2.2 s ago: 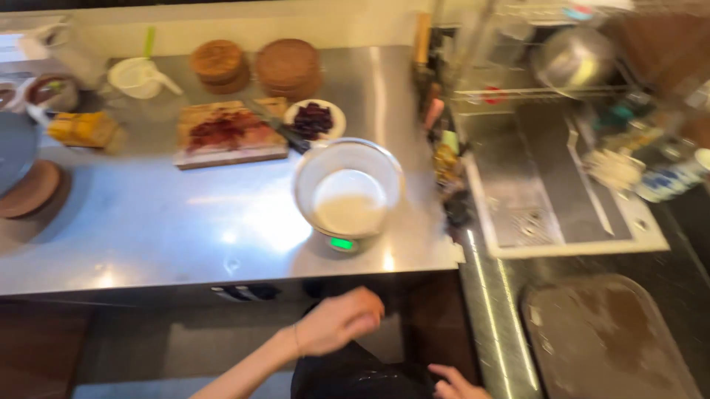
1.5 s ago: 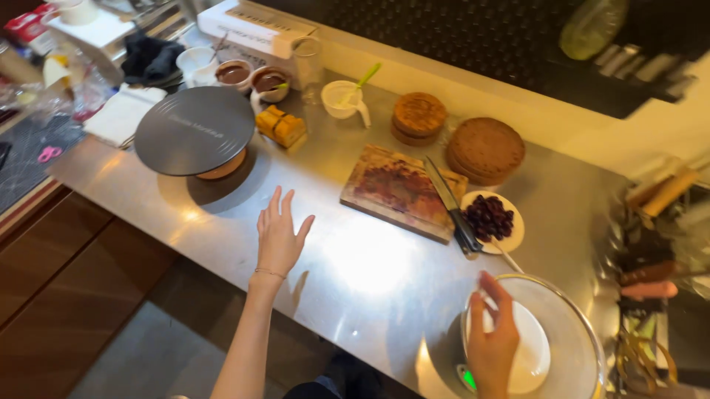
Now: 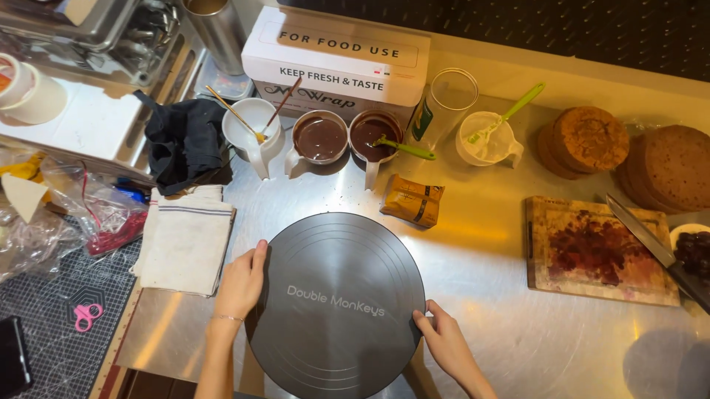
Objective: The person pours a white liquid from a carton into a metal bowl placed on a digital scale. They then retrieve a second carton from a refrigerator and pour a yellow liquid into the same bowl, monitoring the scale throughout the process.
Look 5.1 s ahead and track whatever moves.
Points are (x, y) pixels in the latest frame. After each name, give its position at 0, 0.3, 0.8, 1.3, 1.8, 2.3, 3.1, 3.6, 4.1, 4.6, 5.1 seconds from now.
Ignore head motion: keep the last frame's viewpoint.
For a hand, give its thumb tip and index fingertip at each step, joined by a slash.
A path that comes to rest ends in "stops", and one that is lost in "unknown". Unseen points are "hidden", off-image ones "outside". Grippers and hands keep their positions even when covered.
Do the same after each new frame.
left hand: (264, 243)/(257, 279) (286, 204)/(277, 196) outside outside outside outside outside (591, 369)/(595, 358) (578, 356)/(580, 337) (596, 389)/(606, 389) (574, 382)/(582, 383)
right hand: (416, 310)/(423, 327) (452, 288)/(444, 281) outside/(633, 396) outside outside outside outside outside outside outside outside

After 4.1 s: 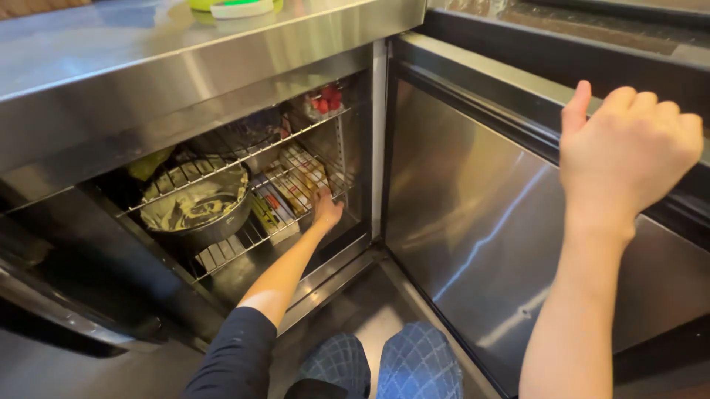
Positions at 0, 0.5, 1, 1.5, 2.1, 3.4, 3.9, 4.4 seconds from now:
yellow carton: hidden hidden hidden hidden hidden (372, 273) (572, 186) outside
small white screw cap: hidden hidden hidden hidden hidden (344, 270) (556, 177) outside
stainless steel refrigerator door: (516, 222) (518, 205) (509, 206) (492, 202) (482, 171) (482, 171) (618, 98) (554, 105)
left hand: (342, 200)/(327, 184) (339, 176)/(341, 165) (278, 167)/(270, 149) (324, 212)/(312, 187) (331, 189)/(312, 178) (352, 269)/(350, 270) (673, 13)/(672, 58) (688, 113)/(656, 118)
right hand: (590, 85)/(620, 121) (590, 71)/(614, 113) (582, 105)/(624, 102) (504, 154)/(531, 128) (406, 225)/(407, 214) (348, 298)/(378, 267) unknown

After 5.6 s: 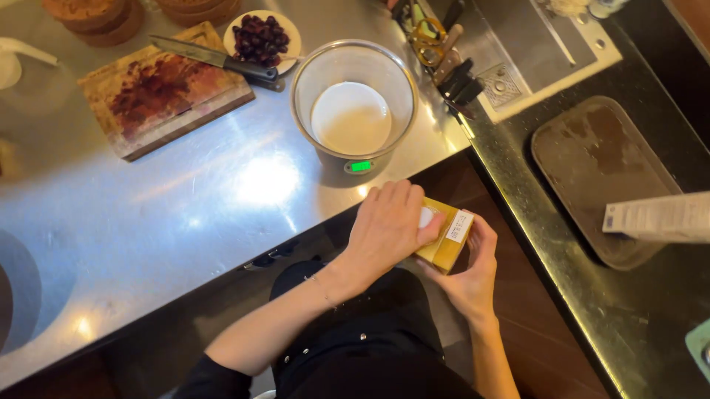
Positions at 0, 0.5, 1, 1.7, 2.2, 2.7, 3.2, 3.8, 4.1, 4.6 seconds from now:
yellow carton: (444, 236) (490, 156) (501, 126) (482, 56) (470, 64) (474, 74) stops
small white screw cap: (425, 217) (398, 191) (428, 207) (482, 237) (281, 195) (288, 189) stops
left hand: (447, 219)/(413, 207) (412, 191)/(388, 189) (404, 168)/(382, 174) (488, 237)/(483, 240) (284, 186)/(281, 188) (291, 188)/(290, 185) stops
right hand: (413, 264)/(471, 213) (478, 170)/(532, 127) (499, 137)/(541, 80) (474, 62)/outside (459, 73)/outside (445, 94)/(418, 32) (446, 95)/(421, 30) (450, 87)/(429, 25) stops

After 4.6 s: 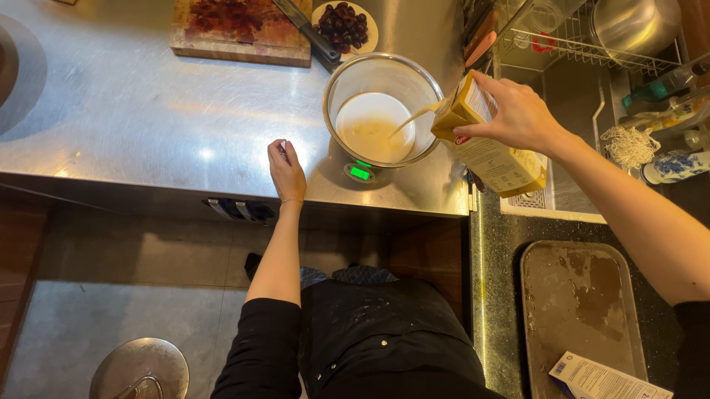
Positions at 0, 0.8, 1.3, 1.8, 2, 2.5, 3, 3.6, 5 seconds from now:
yellow carton: (487, 137) (482, 119) (482, 146) (481, 141) (472, 130) (472, 125) (468, 127) (476, 125) (469, 119)
right hand: (457, 132)/(471, 70) (472, 116)/(497, 50) (448, 144)/(459, 82) (447, 140)/(457, 77) (456, 129)/(467, 59) (462, 123)/(484, 53) (459, 126)/(479, 60) (471, 125)/(510, 55) (463, 117)/(488, 44)

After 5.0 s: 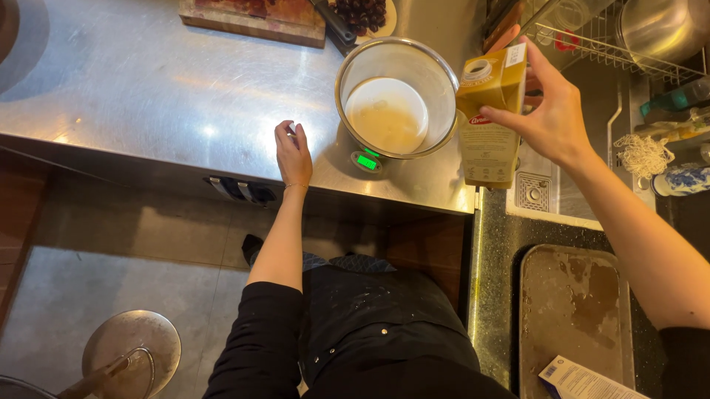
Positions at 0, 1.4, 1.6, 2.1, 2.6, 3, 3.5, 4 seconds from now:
yellow carton: (490, 114) (489, 117) (500, 109) (510, 106) (518, 110) (493, 151) (457, 188) (456, 171)
right hand: (485, 112)/(519, 36) (485, 116)/(514, 45) (496, 108)/(551, 33) (504, 102)/(572, 37) (514, 105)/(599, 57) (483, 146)/(564, 130) (441, 184)/(515, 185) (437, 170)/(509, 165)

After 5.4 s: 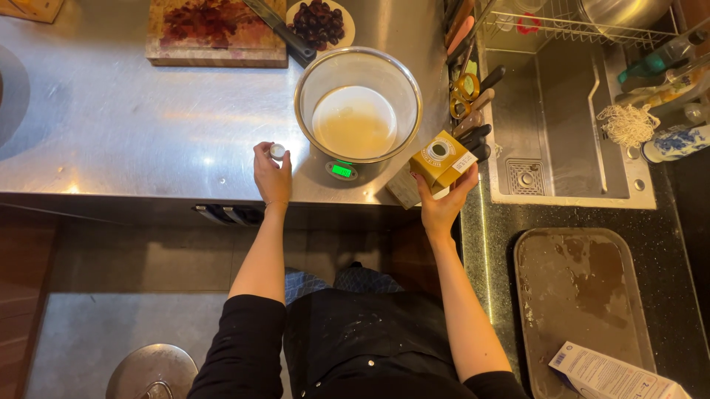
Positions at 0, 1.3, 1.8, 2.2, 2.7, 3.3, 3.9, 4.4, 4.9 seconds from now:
yellow carton: (433, 170) (445, 155) (452, 144) (460, 145) (461, 123) (440, 159) stops
right hand: (416, 175)/(475, 159) (425, 149)/(485, 106) (429, 145)/(450, 78) (432, 148)/(446, 81) (453, 130)/(515, 79) (425, 165)/(486, 145) stops

